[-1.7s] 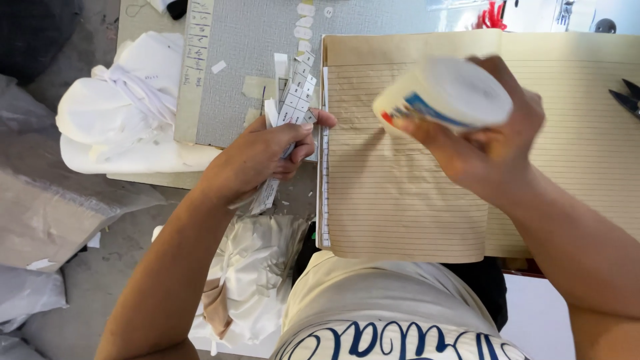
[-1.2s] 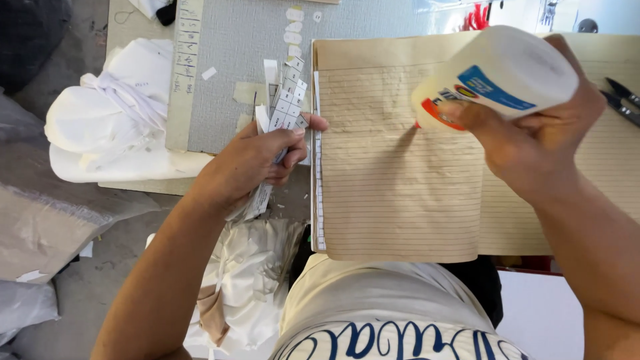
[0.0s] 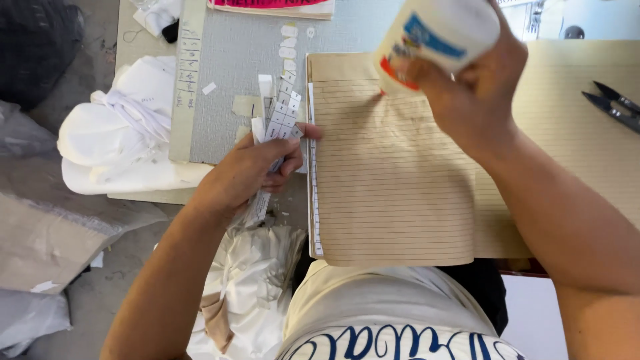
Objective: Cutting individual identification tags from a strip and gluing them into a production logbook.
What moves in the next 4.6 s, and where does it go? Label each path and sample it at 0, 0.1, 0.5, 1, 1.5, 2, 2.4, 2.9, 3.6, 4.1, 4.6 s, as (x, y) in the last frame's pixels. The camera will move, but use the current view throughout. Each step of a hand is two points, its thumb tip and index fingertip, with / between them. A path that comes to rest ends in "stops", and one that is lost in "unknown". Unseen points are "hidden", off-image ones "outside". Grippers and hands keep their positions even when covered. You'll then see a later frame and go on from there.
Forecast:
white glue bottle with orange tip: (436, 40) (416, 39) (393, 26) (412, 83) (525, 49) (525, 104) stops
bundle of white paper tag strips: (274, 135) (275, 137) (276, 132) (274, 136) (272, 139) (333, 153) (375, 170) (294, 78) (313, 75) (313, 78) (320, 84)
white tag strip with QR codes: hidden hidden hidden hidden hidden hidden (402, 140) (396, 74) (386, 93) (379, 99) (377, 96)
left hand: (294, 144)/(317, 141) (294, 144)/(319, 138) (295, 143)/(320, 138) (293, 142)/(318, 137) (292, 145)/(316, 141) (360, 159)/(391, 153) (411, 188)/(439, 180) (325, 95)/(336, 104) (333, 94)/(304, 78) (332, 95)/(297, 89) (324, 112)/(301, 77)
right hand: (403, 69)/(417, 44) (389, 61)/(396, 41) (367, 45)/(374, 11) (392, 94)/(404, 61) (504, 58)/(515, 30) (533, 90)/(572, 74) (433, 117)/(426, 122) (447, 76)/(452, 88) (436, 86)/(448, 94) (456, 130)/(428, 101) (453, 131)/(421, 98)

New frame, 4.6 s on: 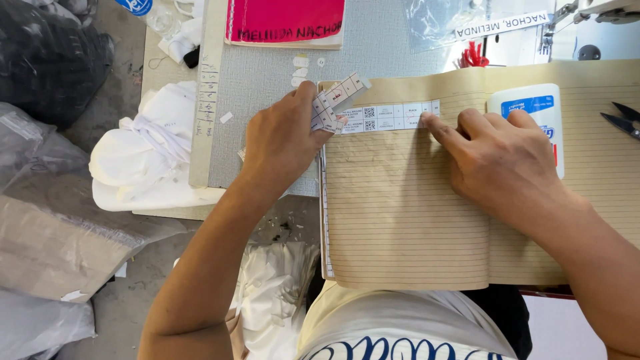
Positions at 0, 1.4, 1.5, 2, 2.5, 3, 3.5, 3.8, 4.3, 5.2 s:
bundle of white paper tag strips: (330, 106) (329, 103) (328, 101) (323, 92) (325, 84) (324, 80) (324, 78) (324, 86) (350, 131) (326, 121)
left hand: (334, 131)/(312, 99) (325, 128)/(312, 96) (325, 127)/(312, 94) (339, 114)/(310, 91) (335, 106)/(307, 94) (342, 100)/(310, 93) (341, 100)/(308, 92) (344, 109)/(313, 94) (379, 96)/(385, 131) (353, 131)/(357, 135)
right hand: (461, 149)/(428, 118) (456, 146)/(427, 118) (459, 147)/(425, 117) (461, 145)/(430, 113) (458, 148)/(428, 114) (451, 146)/(428, 116) (455, 149)/(429, 118) (459, 147)/(431, 115) (456, 148)/(444, 116) (496, 113)/(499, 120)

